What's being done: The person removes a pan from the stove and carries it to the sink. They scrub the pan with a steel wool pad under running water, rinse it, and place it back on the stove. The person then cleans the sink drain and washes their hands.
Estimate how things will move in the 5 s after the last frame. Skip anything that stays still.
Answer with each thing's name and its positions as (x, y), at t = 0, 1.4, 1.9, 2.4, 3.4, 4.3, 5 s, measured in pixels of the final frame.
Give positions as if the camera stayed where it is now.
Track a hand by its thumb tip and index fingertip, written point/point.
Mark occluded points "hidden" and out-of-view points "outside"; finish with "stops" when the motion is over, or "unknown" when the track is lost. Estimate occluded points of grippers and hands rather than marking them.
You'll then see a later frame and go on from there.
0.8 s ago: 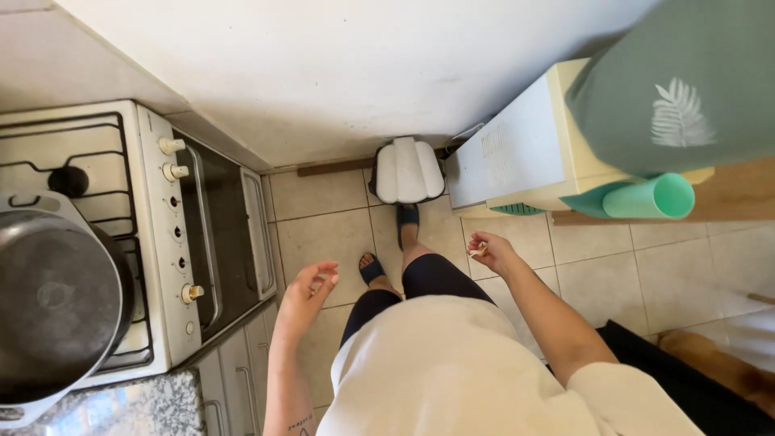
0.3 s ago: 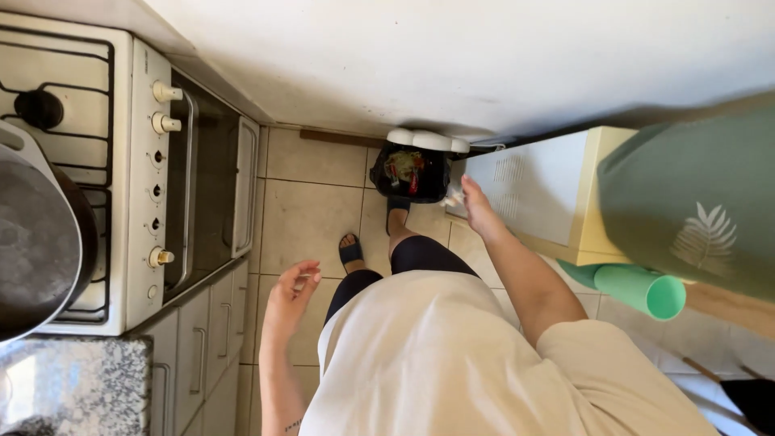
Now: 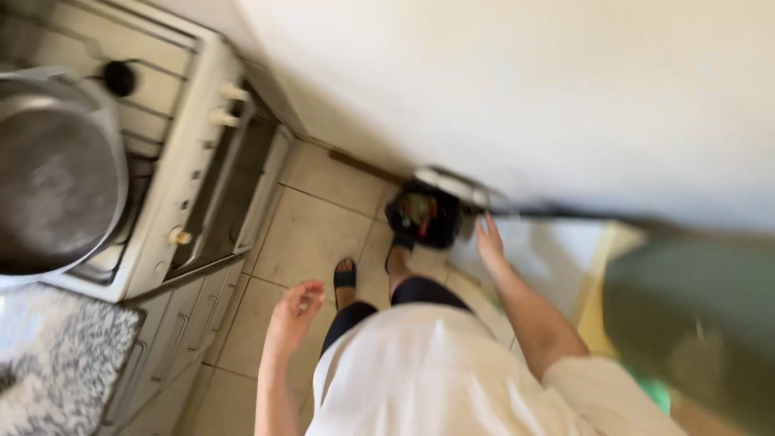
left hand: (322, 297)/(322, 286) (254, 416)/(281, 399) unknown
right hand: (477, 218)/(487, 213) outside outside outside outside outside outside

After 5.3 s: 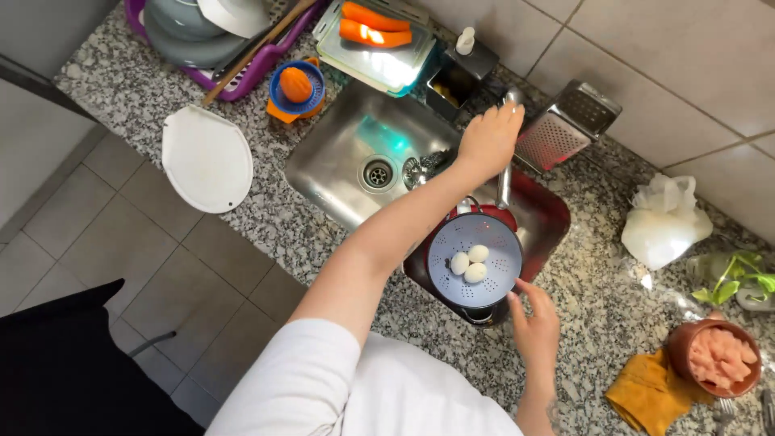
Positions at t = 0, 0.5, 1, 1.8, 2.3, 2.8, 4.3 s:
chrome swivel faucet: (505, 179) (506, 179) (509, 159) stops
oval steel tray: hidden hidden hidden outside outside hidden (620, 314)
left hand: (507, 139)/(516, 115) (518, 111)/(527, 84) (438, 163)/(444, 150) outside outside unknown
right hand: (510, 298)/(515, 283) (512, 312)/(514, 301) (488, 304)/(489, 292) (369, 229)/(376, 220) (383, 267)/(392, 264) (369, 214)/(391, 197) (540, 283)/(542, 271)

